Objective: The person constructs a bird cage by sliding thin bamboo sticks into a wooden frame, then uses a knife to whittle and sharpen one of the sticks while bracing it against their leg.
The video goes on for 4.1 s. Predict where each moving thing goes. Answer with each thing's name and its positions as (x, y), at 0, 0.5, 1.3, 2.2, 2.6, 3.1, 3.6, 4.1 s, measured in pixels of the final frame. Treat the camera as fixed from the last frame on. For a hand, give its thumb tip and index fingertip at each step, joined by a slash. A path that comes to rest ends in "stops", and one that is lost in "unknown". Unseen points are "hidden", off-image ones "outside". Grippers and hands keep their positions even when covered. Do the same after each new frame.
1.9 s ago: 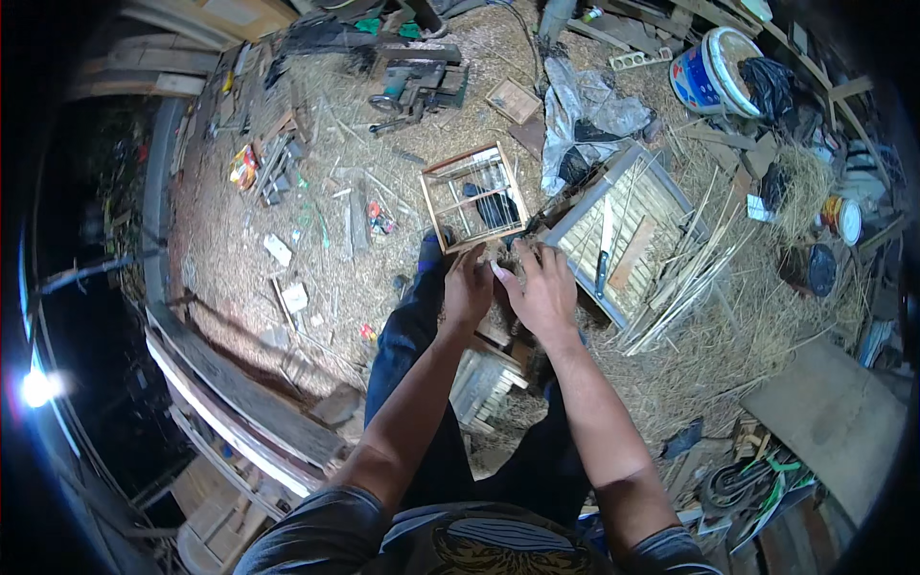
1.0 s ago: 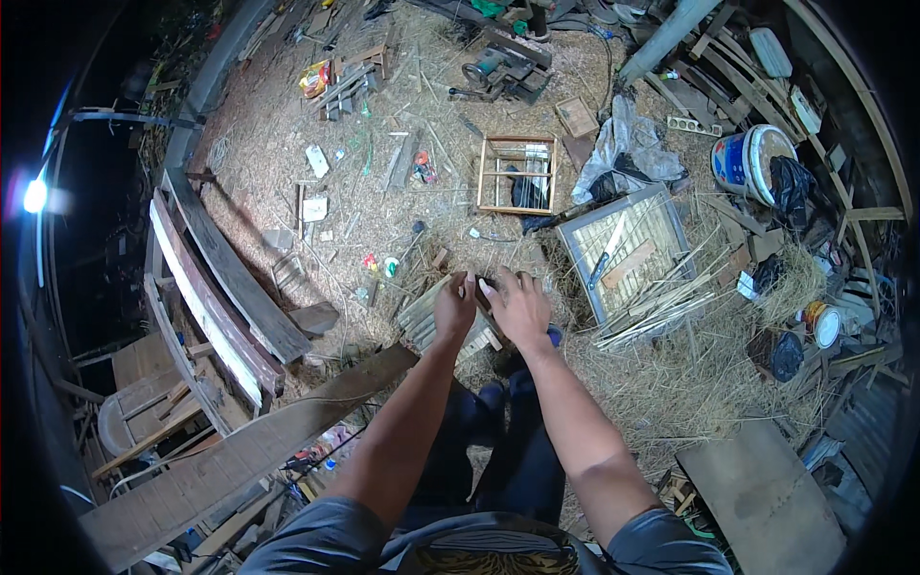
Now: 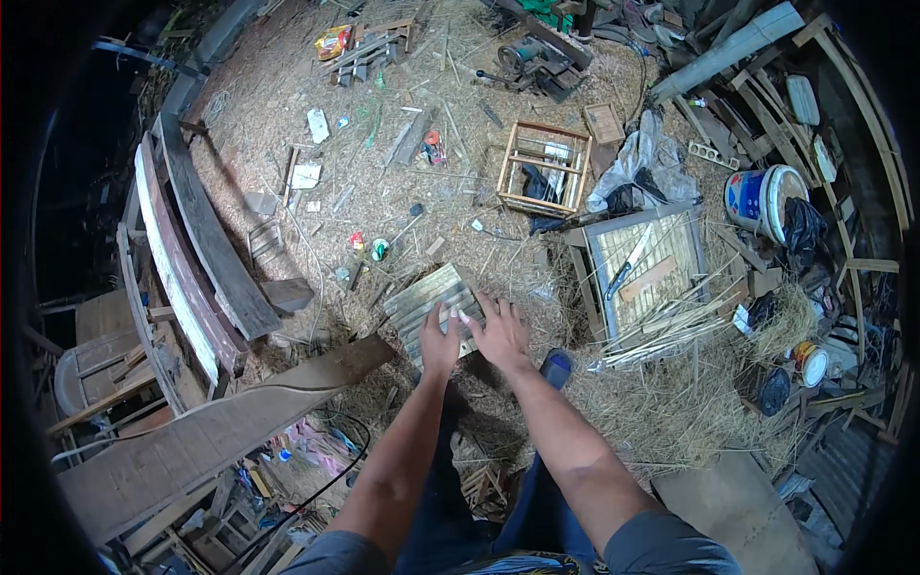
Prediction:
small slatted wooden stool: (433, 310) (436, 312) (448, 338) (481, 372) (490, 374) (506, 369) (509, 378) (507, 379)
left hand: (455, 313)/(439, 302) (418, 316)/(392, 304) (432, 358)/(430, 376) (461, 399)/(473, 408) (472, 398)/(483, 412) (488, 377)/(458, 376) (486, 350)/(465, 349) (491, 351)/(463, 340)
right hand: (468, 320)/(483, 291) (461, 319)/(481, 294) (470, 331)/(489, 311) (486, 361)/(494, 335) (495, 364)/(505, 337) (508, 376)/(517, 348) (530, 373)/(551, 357) (522, 371)/(544, 350)

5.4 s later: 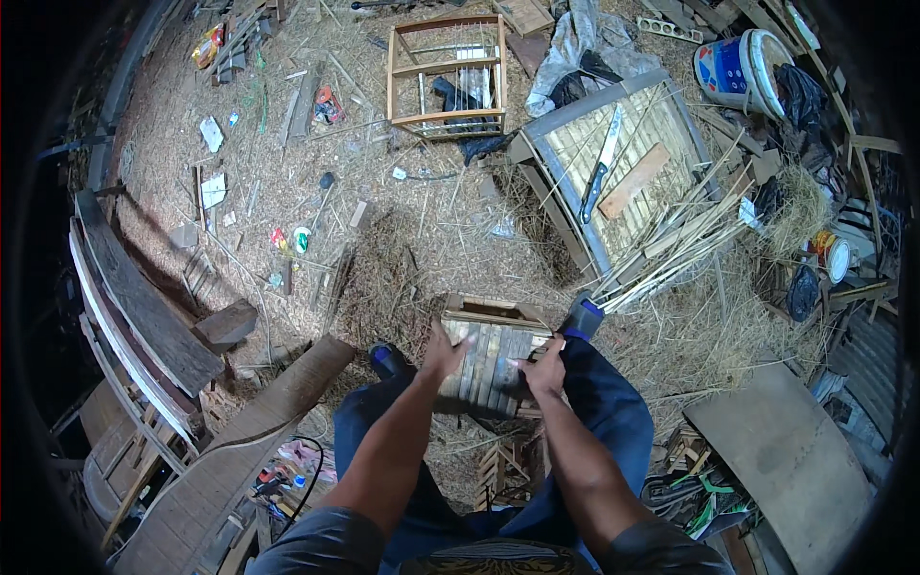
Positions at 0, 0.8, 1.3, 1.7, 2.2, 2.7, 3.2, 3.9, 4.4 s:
small slatted wooden stool: (490, 359) (486, 327) stops
square bamboo-top table: (621, 172) (621, 172) (631, 171) (632, 180) (658, 174) stops
left hand: (469, 338)/(434, 321) (532, 189)/(497, 175) (585, 115)/(558, 93) (573, 116)/(561, 120) (591, 124)/(579, 124) (606, 132)/(594, 122) (567, 117)/(559, 127) (445, 140)/(429, 111) (457, 151)/(442, 107)
right hand: (515, 360)/(555, 336) (632, 268)/(641, 280) (701, 260)/(683, 266) (704, 260)/(689, 257) (736, 221)/(726, 226) (737, 217)/(729, 235) (733, 229)/(743, 248) (660, 175)/(678, 178) (670, 173)/(689, 172)

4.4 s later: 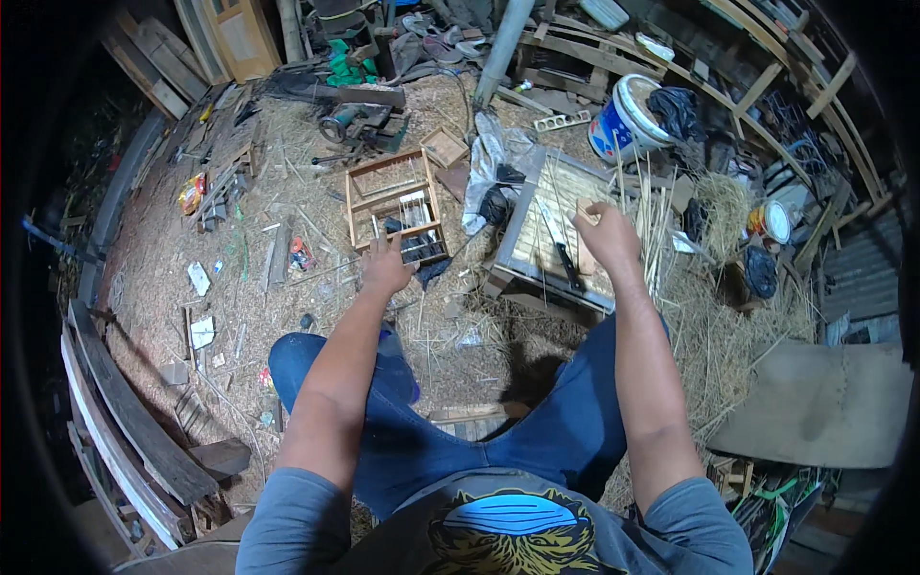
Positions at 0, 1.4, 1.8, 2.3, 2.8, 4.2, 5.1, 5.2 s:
wooden bird cage frame: (395, 208) (395, 208) (395, 208) (395, 208) (395, 208) (404, 229) (424, 301) (430, 305)
thin bamboo stick: hidden (615, 221) (602, 209) (607, 204) (563, 221) (558, 229) (511, 284) (510, 289)
left hand: (415, 269)/(397, 236) (480, 282)/(472, 256) (439, 274)/(427, 251) (433, 286)/(424, 273) (397, 261)/(388, 237) (395, 236)/(387, 235) (397, 278)/(392, 281) (420, 295)/(415, 295)
right hand: (573, 216)/(592, 213) (628, 267)/(632, 257) (615, 262)/(624, 257) (615, 264)/(615, 257) (560, 264)/(563, 265) (554, 256)/(557, 253) (508, 295)/(509, 288) (509, 296)/(510, 289)

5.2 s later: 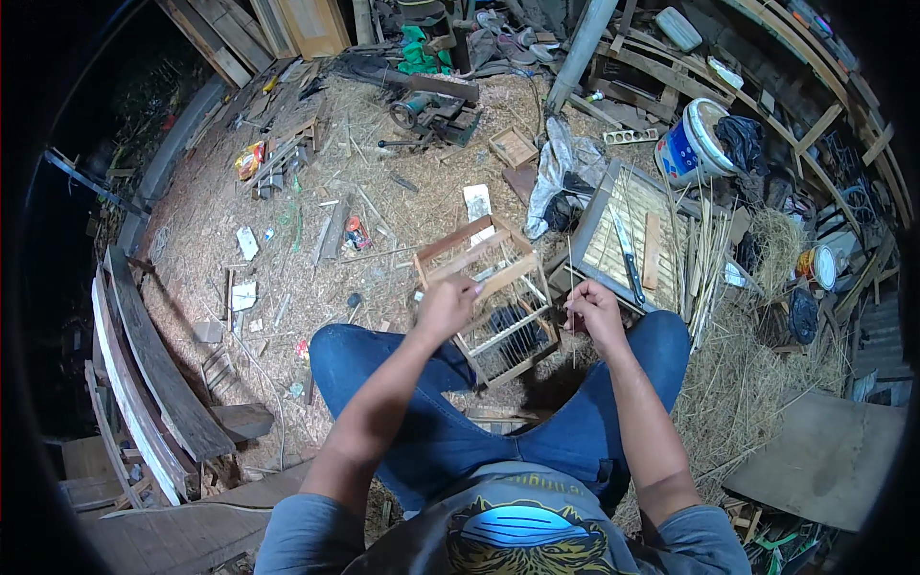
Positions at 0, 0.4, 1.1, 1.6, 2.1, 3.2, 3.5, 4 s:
wooden bird cage frame: (486, 299) (494, 310) (486, 312) stops
thin bamboo stick: (571, 295) (556, 331) (522, 325) (520, 312) (520, 309) (492, 299) (491, 298) (524, 327)
left hand: (480, 288)/(474, 287) (510, 329)/(503, 326) (474, 293)/(472, 287) (472, 292)/(471, 286) (472, 291)/(470, 284) (482, 311)/(479, 308) (484, 313)/(479, 309) (484, 305)/(482, 296)
right hand: (568, 302)/(570, 295) (541, 311)/(542, 311) (514, 303)/(514, 304) (514, 303)/(515, 301) (513, 301)/(514, 298) (490, 288)/(490, 288) (487, 288)/(488, 288) (512, 302)/(510, 300)

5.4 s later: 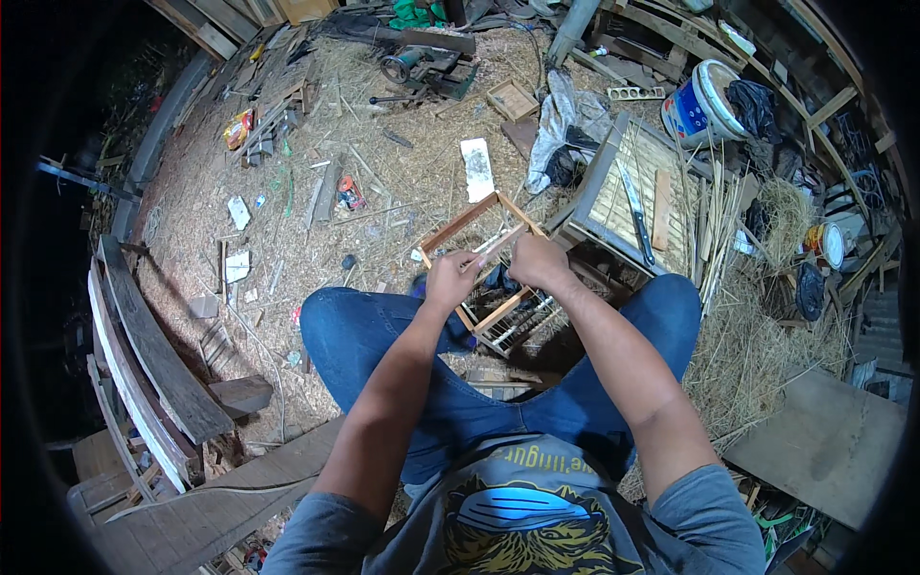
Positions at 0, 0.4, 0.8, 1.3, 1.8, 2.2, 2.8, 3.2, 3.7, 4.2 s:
thin bamboo stick: (526, 270) (523, 266) (511, 257) hidden hidden hidden (521, 242) (520, 264) stops
left hand: (484, 261)/(478, 257) (486, 262)/(480, 260) (488, 266)/(483, 262) (484, 275)/(482, 273) (487, 278)/(485, 276) (489, 278)/(487, 276) (494, 271)/(492, 268) (492, 269)/(488, 264) stops
right hand: (518, 268)/(523, 262) (517, 271)/(521, 264) (512, 261)/(520, 257) (497, 250)/(500, 243) (497, 246)/(498, 244) (496, 251)/(499, 250) (512, 242)/(522, 244) (523, 280)/(530, 278) (524, 280)/(530, 278) (517, 276)/(525, 275)

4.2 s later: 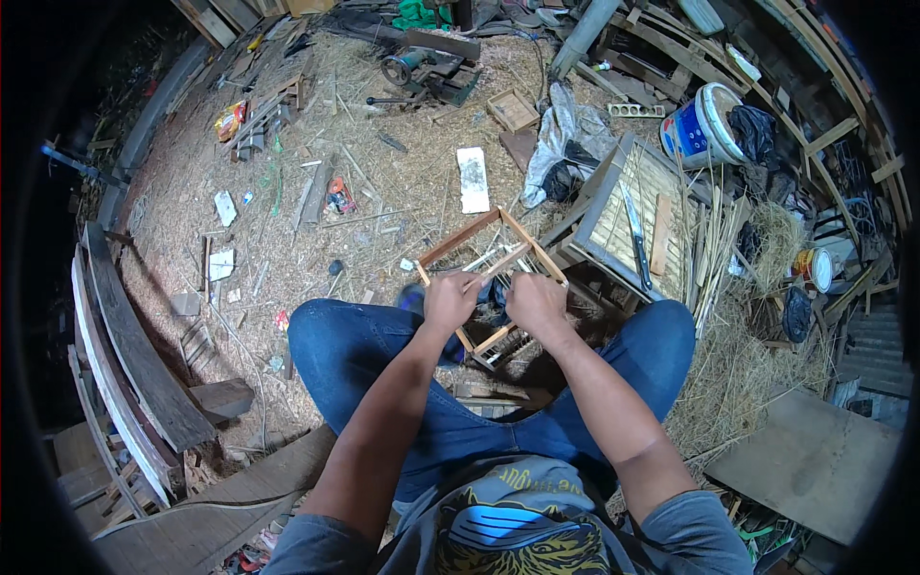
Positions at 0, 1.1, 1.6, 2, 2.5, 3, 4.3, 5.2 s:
wooden bird cage frame: (489, 285) (494, 252) (466, 204) (462, 209) (445, 217) stops
black-handled knife: (637, 237) (637, 237) (637, 237) (637, 237) (637, 237) (637, 237) (552, 223) (424, 338)
thin bamboo stick: (509, 285) (519, 273) (519, 249) (522, 250) (518, 270) (535, 304) (407, 340) (405, 318)
left hand: (480, 281)/(477, 279) (486, 247)/(481, 244) (460, 194)/(453, 190) (457, 211)/(453, 203) (457, 219)/(452, 221) (534, 317)/(532, 303) (409, 361)/(413, 353) (397, 363)/(391, 365)
right hand: (511, 295)/(518, 295) (529, 290)/(536, 291) (539, 284)/(550, 295) (540, 278)/(550, 288) (556, 289)/(566, 287) (574, 295)/(576, 289) (568, 248)/(571, 243) (449, 353)/(464, 348)

